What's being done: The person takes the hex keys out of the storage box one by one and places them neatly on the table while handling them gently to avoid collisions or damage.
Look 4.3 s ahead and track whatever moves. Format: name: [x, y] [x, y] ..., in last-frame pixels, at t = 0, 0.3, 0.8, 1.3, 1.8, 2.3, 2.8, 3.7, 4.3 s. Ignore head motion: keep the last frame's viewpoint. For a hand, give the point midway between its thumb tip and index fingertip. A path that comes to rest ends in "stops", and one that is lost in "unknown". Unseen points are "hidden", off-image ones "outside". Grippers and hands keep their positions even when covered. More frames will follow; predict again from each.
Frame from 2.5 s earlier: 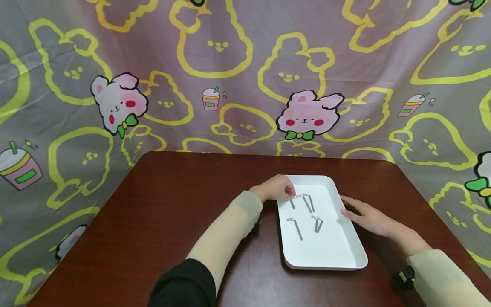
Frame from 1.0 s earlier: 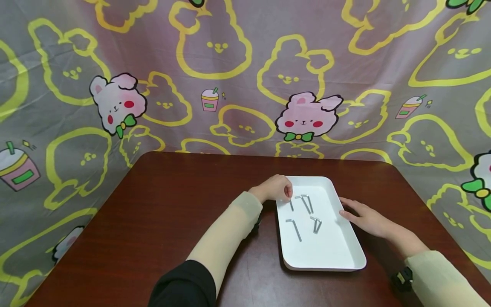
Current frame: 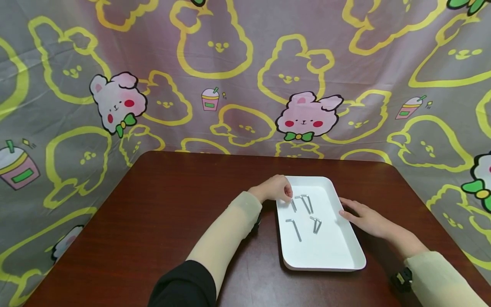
small silver hex key: [292, 204] [293, 203] [297, 201] [290, 197] [264, 191] [226, 191] [214, 191] [214, 200] [214, 201]
left hand: [290, 200] [290, 200] [293, 197] [287, 193] [260, 188] [222, 188] [210, 189] [211, 198] [212, 198]

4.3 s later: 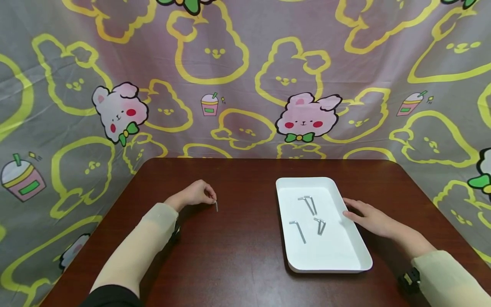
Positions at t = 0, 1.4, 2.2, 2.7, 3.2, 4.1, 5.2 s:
left hand: [214, 202] [220, 192] [260, 180] [283, 177] [300, 191] [303, 200] [300, 205]

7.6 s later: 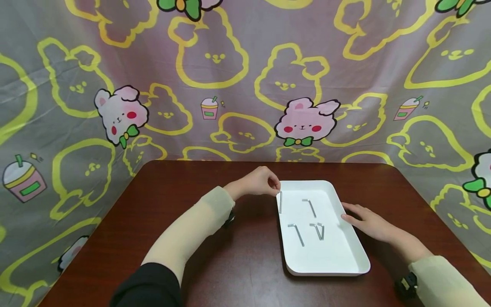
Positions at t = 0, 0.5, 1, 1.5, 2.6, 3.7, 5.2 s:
long silver hex key: [281, 201] [255, 195] [238, 198] [232, 203] [228, 208] stops
left hand: [278, 193] [250, 188] [234, 192] [228, 197] [224, 202] [224, 202] [254, 184]

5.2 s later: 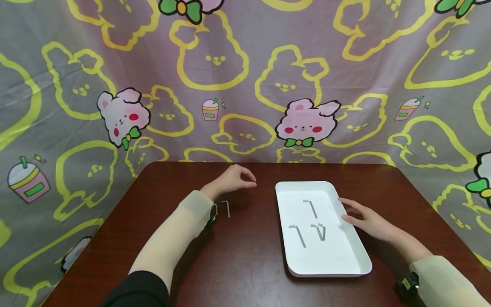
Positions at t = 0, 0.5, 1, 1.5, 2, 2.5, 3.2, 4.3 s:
left hand: [255, 185] [267, 186] [283, 187] [304, 185] [312, 197] [309, 202] [307, 206] [303, 207]

